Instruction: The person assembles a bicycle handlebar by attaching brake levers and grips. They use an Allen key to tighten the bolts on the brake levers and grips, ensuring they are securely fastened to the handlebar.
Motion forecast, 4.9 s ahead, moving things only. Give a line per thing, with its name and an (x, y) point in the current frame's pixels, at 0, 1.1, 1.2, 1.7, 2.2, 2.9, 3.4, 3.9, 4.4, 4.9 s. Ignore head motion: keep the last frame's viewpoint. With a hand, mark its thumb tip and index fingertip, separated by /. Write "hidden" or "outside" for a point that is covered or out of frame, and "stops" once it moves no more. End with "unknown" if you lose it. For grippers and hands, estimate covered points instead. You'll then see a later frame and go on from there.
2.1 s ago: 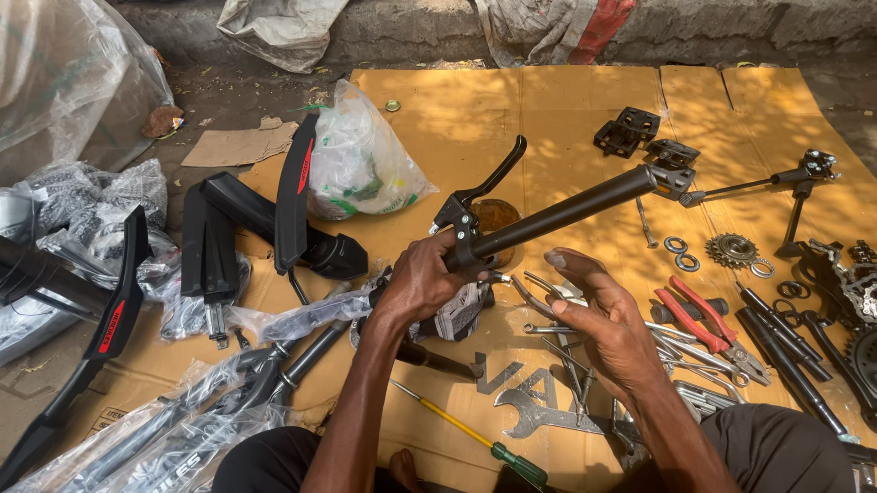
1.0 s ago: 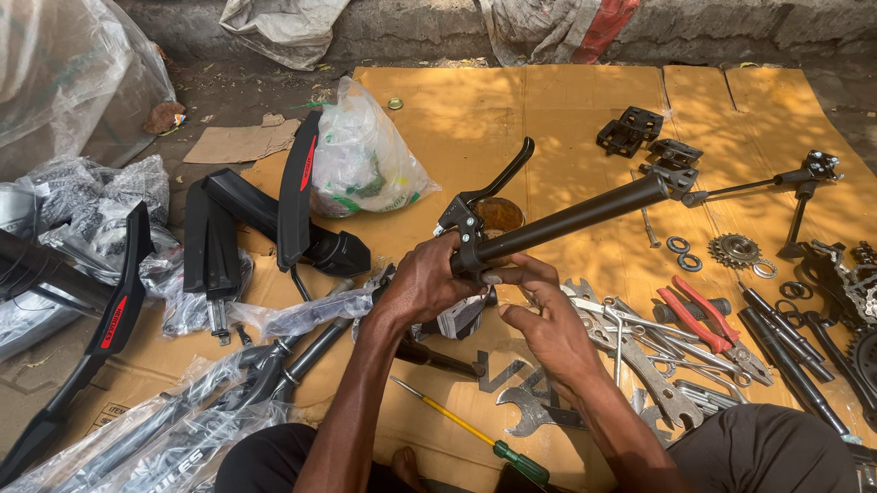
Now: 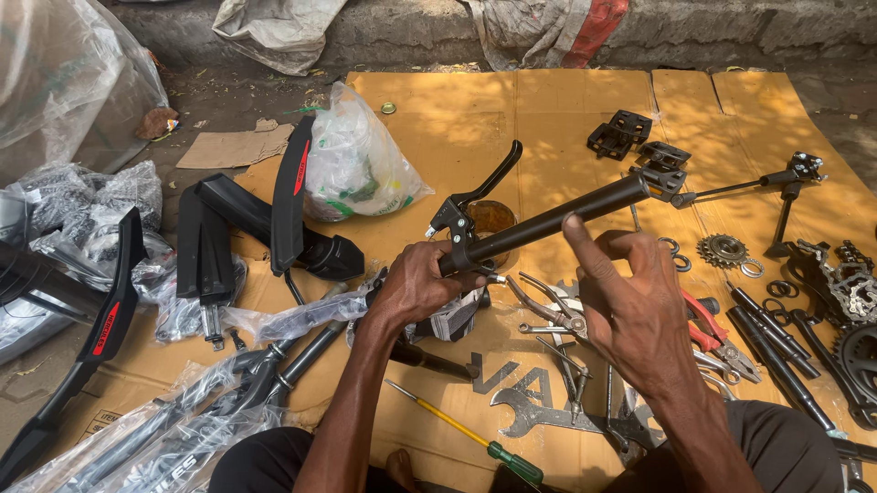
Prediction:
black bicycle handlebar: (400, 285) (394, 289) (394, 290) (397, 295) (394, 296) (394, 295) (387, 299) (401, 290) (401, 286) (414, 287)
black brake lever: (463, 210) (459, 213) (458, 213) (458, 219) (463, 221) (466, 218) (468, 235) (445, 246) (463, 225) (507, 218)
black rubber grip: hidden (568, 299) (633, 301) (685, 207) (626, 233) (602, 230) (577, 272) (586, 259) (587, 231) (632, 248)
clear plastic sleeve: (296, 319) (290, 322) (290, 322) (291, 324) (295, 321) (291, 317) (286, 308) (308, 301) (299, 301) (286, 296)
left hand: (482, 288)/(471, 276) (481, 281)/(467, 276) (479, 279)/(465, 278) (471, 285)/(458, 287) (460, 285)/(455, 287) (466, 284)/(460, 285) (452, 300)/(461, 287) (455, 301)/(450, 294) (470, 278)/(456, 275) (448, 304)/(412, 275)
right hand: (581, 284)/(573, 220) (576, 302)/(607, 243) (623, 293)/(667, 226) (642, 250)/(633, 98) (602, 265)/(577, 219) (634, 215)/(586, 171) (562, 308)/(591, 283) (549, 252)/(543, 212) (555, 268)/(548, 262) (613, 250)/(608, 230)

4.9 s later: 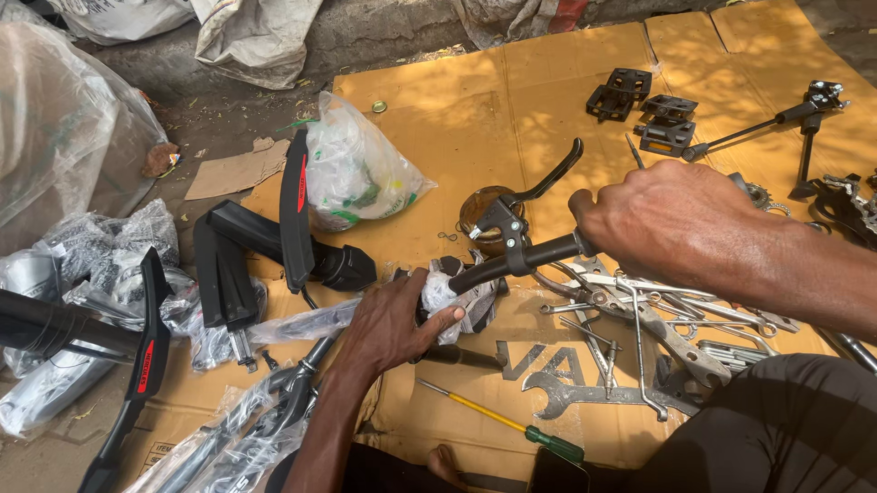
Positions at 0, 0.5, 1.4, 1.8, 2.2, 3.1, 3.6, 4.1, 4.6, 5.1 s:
black bicycle handlebar: (428, 296) (458, 271) (508, 259) (508, 267) (487, 279) (505, 272) (498, 288) (484, 289) stops
black brake lever: (510, 212) (453, 180) (404, 242) (417, 240) (399, 248) (402, 245) (403, 255) (387, 257) stops
black rubber grip: (644, 223) (508, 137) (445, 193) (410, 224) (395, 230) (403, 230) (403, 236) (390, 237) stops
black rubber grip: (705, 268) (705, 268) (705, 268) (705, 268) (705, 268) (658, 263) (630, 247) (577, 266) (577, 279) (577, 279)
clear plastic sleeve: (304, 325) (396, 416) (618, 246) (612, 289) (524, 278) (481, 263) (467, 271) (457, 270) stops
left hand: (464, 307)/(425, 282) (474, 289)/(450, 281) (511, 203)/(480, 170) (682, 305)/(638, 286) (555, 265)/(518, 285) (627, 321)/(599, 292) (604, 306)/(582, 228) (574, 290)/(584, 250) (563, 304)/(591, 259) (569, 297)/(580, 267)
right hand: (624, 228)/(616, 208) (613, 304)/(641, 225) (515, 248)/(542, 200) (518, 291)/(516, 249) (565, 286)/(597, 227) (649, 274)/(650, 227) (658, 251)/(649, 243) (649, 281)/(636, 252) (638, 309)/(611, 289) (640, 331)/(604, 292)

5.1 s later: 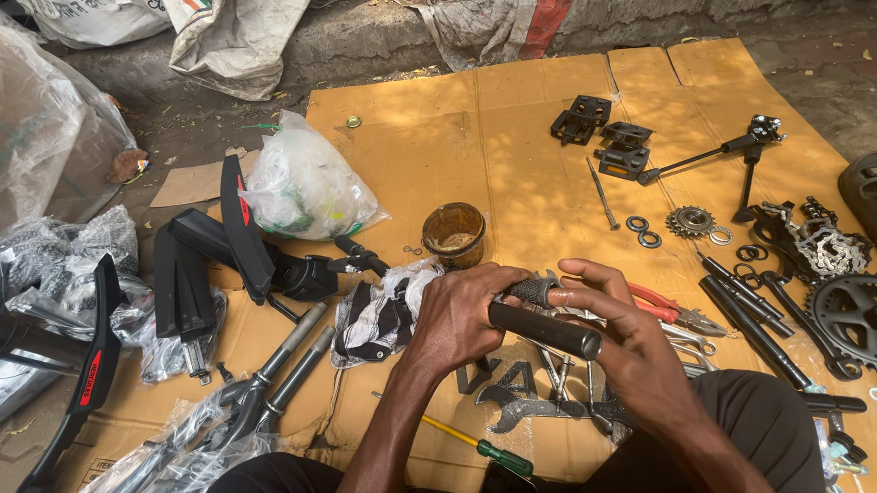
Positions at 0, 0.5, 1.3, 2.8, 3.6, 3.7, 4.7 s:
black rubber grip: (347, 245) (348, 247) (345, 244) (338, 247) (335, 253) (331, 258) (357, 236)
black rubber grip: (528, 290) (527, 294) (527, 265) (517, 262) (646, 325) (678, 348) (497, 374)
clear plastic sleeve: (414, 278) (414, 279) (414, 275) (407, 276) (397, 283) (395, 286) (412, 271)
red-handled pliers: (671, 314) (671, 314) (671, 314) (671, 314) (671, 314) (666, 308) (641, 287)
left hand: (518, 308)/(529, 279) (493, 325)/(529, 285) (535, 286)/(519, 278) (531, 284)/(512, 277) (505, 281)/(470, 303) (505, 278)/(471, 302) (470, 282)/(445, 306)
right hand: (583, 341)/(550, 303) (566, 334)/(548, 300) (613, 355)/(617, 322) (622, 358)/(596, 309) (643, 300)/(624, 273) (647, 352)/(643, 294) (652, 298)/(650, 290)

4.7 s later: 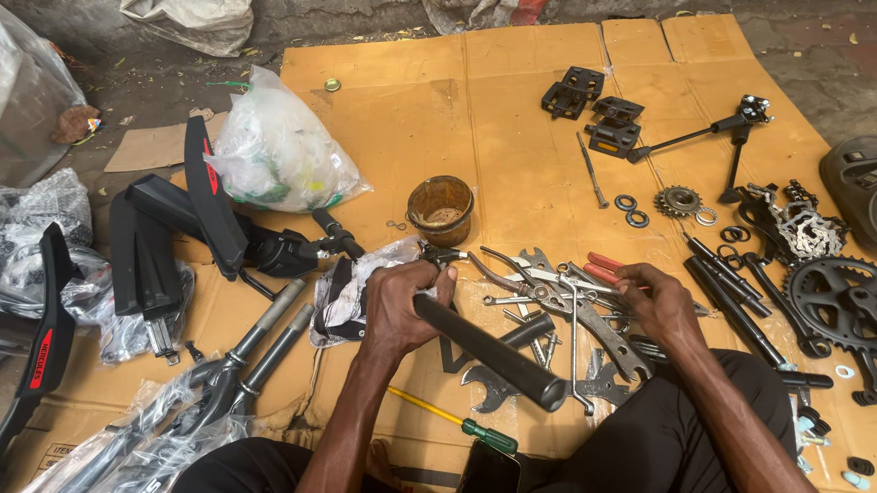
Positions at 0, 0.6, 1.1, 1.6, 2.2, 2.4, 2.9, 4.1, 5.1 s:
black bicycle handlebar: (404, 290) (386, 308) (381, 301) (410, 269) (409, 268) (412, 268) (413, 270) (410, 267) (406, 253)
black brake lever: (329, 245) (307, 267) (293, 265) (303, 251) (300, 249) (304, 249) (304, 248) (301, 248) (303, 231)
black brake lever: (441, 256) (427, 272) (501, 290) (694, 273) (540, 248) (488, 244) (473, 341) (476, 310) (458, 277)
black rubber grip: (327, 222) (305, 239) (290, 242) (298, 237) (296, 236) (299, 235) (299, 234) (293, 234) (287, 219)
black rubber grip: (521, 336) (521, 336) (521, 336) (521, 336) (521, 336) (521, 336) (509, 354) (624, 295) (607, 259)
clear plastic sleeve: (388, 260) (373, 277) (366, 272) (373, 266) (372, 264) (372, 265) (376, 261) (374, 263) (378, 250)
red-handled pliers: (623, 278) (632, 294) stops
left hand: (451, 272)/(424, 298) (433, 299)/(413, 313) (434, 290)/(417, 304) (465, 262)/(452, 275) (469, 253)/(454, 272) (468, 254)/(452, 274) (472, 256)/(451, 276) (466, 268)/(458, 267) (467, 259)/(466, 255)
right hand: (624, 286)/(622, 278) (443, 300)/(448, 274) (537, 305)/(526, 287) (686, 230)/(623, 226) (505, 235)/(500, 221) (623, 219)/(517, 180) (517, 367)/(510, 343) (614, 315)/(615, 276) (604, 278)/(631, 268)

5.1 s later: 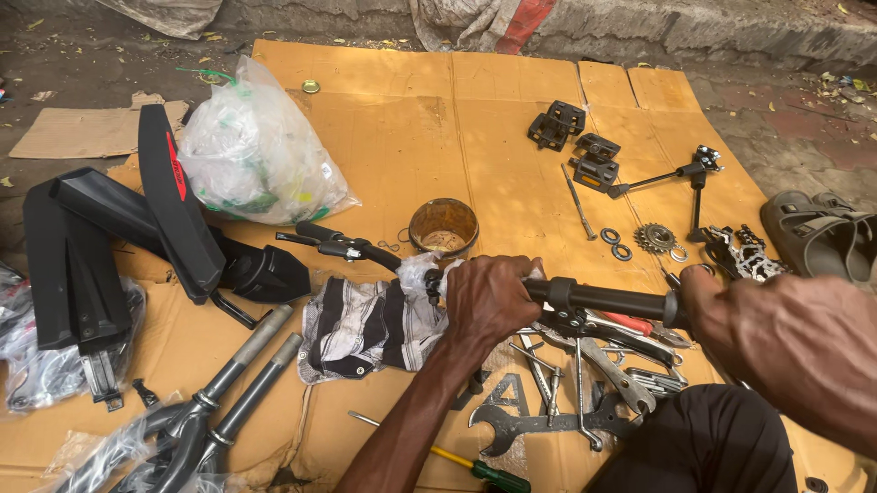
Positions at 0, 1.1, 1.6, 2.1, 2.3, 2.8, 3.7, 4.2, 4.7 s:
black bicycle handlebar: (459, 281) (464, 292) (482, 289) (533, 257) (550, 193) (535, 211) (508, 307) (572, 337) (592, 348)
black brake lever: (333, 246) (335, 256) (364, 252) (409, 281) (506, 335) (585, 349) (606, 234) (689, 300) (712, 311)
black brake lever: (569, 323) (566, 347) hidden hidden hidden outside (361, 297) (433, 285) (451, 290)
black rubber grip: (315, 231) (325, 236) (358, 238) (483, 294) (528, 314) (630, 359) (666, 266) (728, 336) (751, 349)
black rubber grip: (747, 315) (679, 349) (650, 320) (741, 144) outside outside (229, 383) (318, 343) (347, 343)
metal T-handle socket wrench: (521, 336) (521, 336) (521, 336) (521, 336) (521, 336) hidden hidden (554, 364) (567, 407)
clear plastic sleeve: (421, 274) (426, 281) (445, 277) (474, 269) (567, 194) (463, 157) (466, 342) (521, 340) (536, 351)
left hand: (525, 290)/(522, 286) (542, 297)/(531, 294) (578, 352)/(542, 309) (660, 223)/(604, 197) outside/(602, 6) outside (314, 324)/(363, 304) (427, 295)/(433, 273) (277, 459)/(435, 276)
right hand: (706, 327)/(738, 318) (594, 369)/(604, 357) (701, 340)/(698, 310) outside (669, 408)/(693, 352) (599, 376)/(619, 333) (650, 275)/(636, 254) (589, 395)/(582, 382) (587, 398)/(593, 399)

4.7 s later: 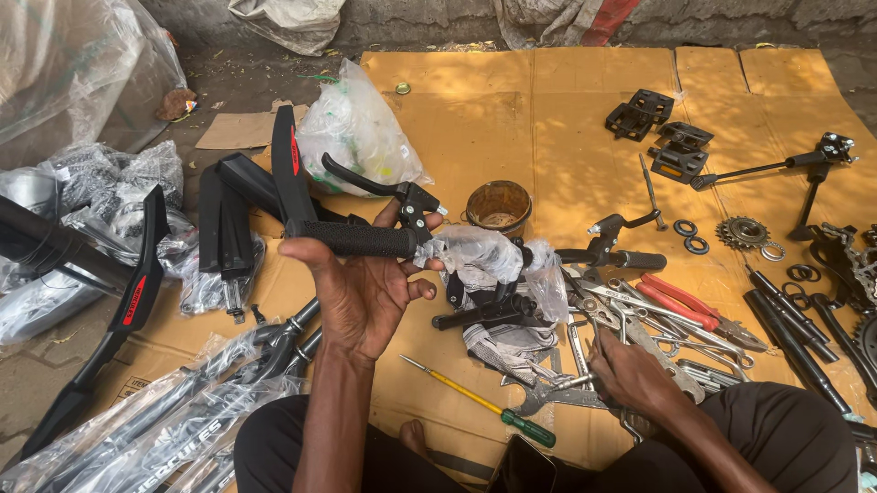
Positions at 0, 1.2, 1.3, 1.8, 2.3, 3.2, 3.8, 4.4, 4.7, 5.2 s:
black bicycle handlebar: (513, 253) (492, 260) (490, 261) (489, 263) (485, 263) (484, 266) (476, 265) (484, 263) (489, 266) (472, 268)
black brake lever: (610, 229) hidden hidden hidden hidden (560, 268) (569, 238) hidden hidden hidden
black brake lever: (406, 199) (399, 201) (397, 202) (396, 203) (396, 203) (395, 204) (392, 200) (398, 200) (400, 202) (388, 205)
metal T-handle socket wrench: (586, 377) (484, 199) (480, 199) (482, 195) (486, 200) (478, 196) (483, 197) (493, 199) (488, 205) (485, 204)
clear plastic sleeve: (469, 251) (462, 255) (461, 256) (459, 259) (451, 256) (455, 260) (444, 254) (455, 258) (460, 261) (447, 263)
left hand: (279, 255)/(411, 201) (268, 257)/(407, 224) (267, 258)/(406, 225) (266, 261)/(408, 227) (266, 259)/(407, 226) (269, 262)/(405, 227) stops
right hand: (592, 358)/(601, 363) (491, 207)/(479, 190) (488, 205)/(475, 190) (472, 204)/(458, 177) (495, 309)/(470, 176) (459, 186)/(461, 162) (489, 307)/(480, 277) (520, 240)/(524, 227) (511, 270)/(506, 220) (493, 233)/(476, 185)

